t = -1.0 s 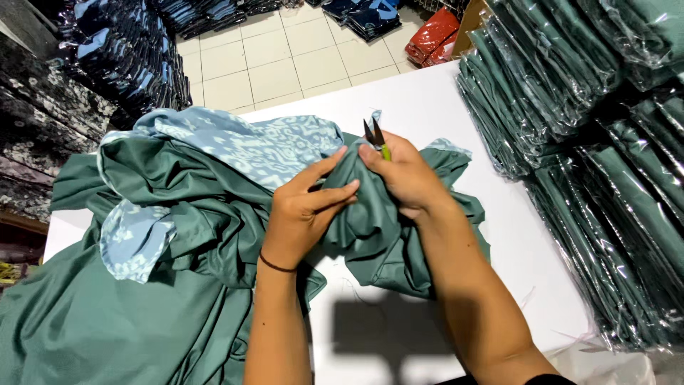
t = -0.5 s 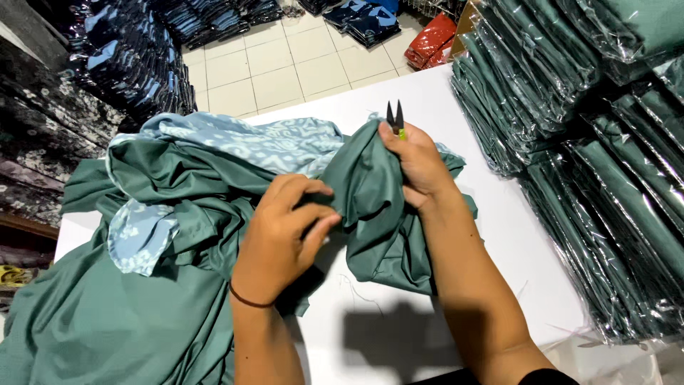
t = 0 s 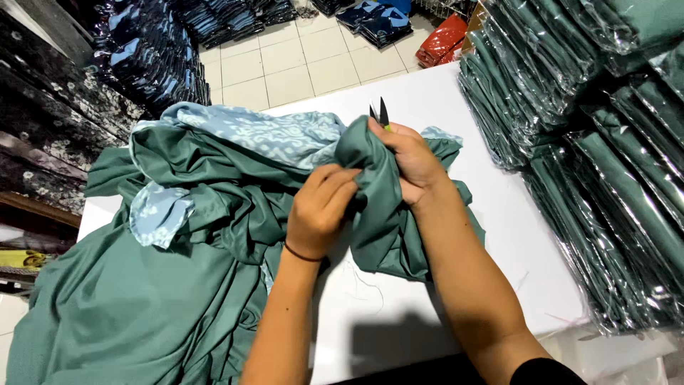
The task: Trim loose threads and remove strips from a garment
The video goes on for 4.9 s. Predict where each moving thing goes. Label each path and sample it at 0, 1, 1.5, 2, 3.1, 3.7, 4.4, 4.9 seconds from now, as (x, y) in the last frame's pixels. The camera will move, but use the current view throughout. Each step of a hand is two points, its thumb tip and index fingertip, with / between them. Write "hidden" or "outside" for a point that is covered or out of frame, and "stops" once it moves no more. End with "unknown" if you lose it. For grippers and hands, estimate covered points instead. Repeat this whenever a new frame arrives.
green garment with light blue patterned panels: (267, 198) (274, 204) (269, 194) (260, 207) (263, 217) (266, 221) (267, 223) (262, 227)
thread snips with yellow-green handle: (383, 120) (361, 69) (412, 62) (368, 137) (379, 163) (388, 152) (387, 179) (382, 184)
left hand: (356, 181)/(359, 182) (396, 244)/(394, 244) (421, 330)/(413, 329) (348, 185)/(315, 145) (354, 231)/(359, 232) (368, 238)/(350, 243) (359, 228)/(335, 234) (342, 200)/(341, 199)
right hand: (374, 126)/(364, 136) (327, 81)/(342, 87) (380, 55)/(385, 69) (335, 164)/(336, 147) (349, 166)/(350, 174) (359, 157)/(365, 163) (353, 193)/(359, 190) (346, 195)/(351, 191)

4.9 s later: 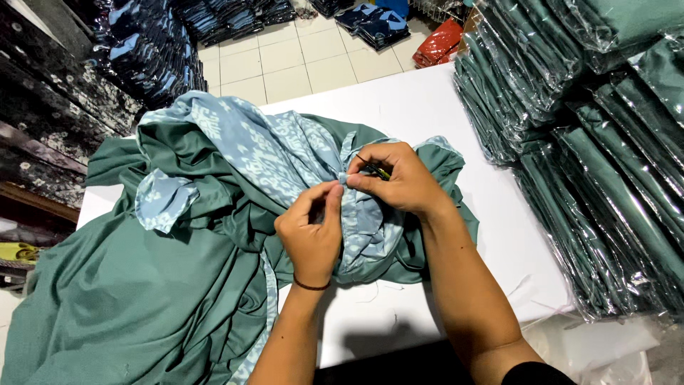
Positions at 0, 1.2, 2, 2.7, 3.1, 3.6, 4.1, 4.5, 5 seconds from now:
left hand: (338, 185)/(338, 183) (329, 190)/(339, 204) (365, 221)/(347, 214) (344, 182)/(343, 179) (332, 181)/(336, 186) (331, 182)/(336, 186) (370, 263)/(360, 260) (358, 203)/(341, 189) (369, 236)/(353, 239)
right hand: (342, 180)/(348, 176) (354, 173)/(357, 169) (357, 173)/(360, 172) (349, 180)/(352, 175) (345, 175)/(348, 175) (352, 174)/(354, 173) (359, 170)/(357, 170) (354, 174)/(354, 173) (361, 169)/(361, 167)

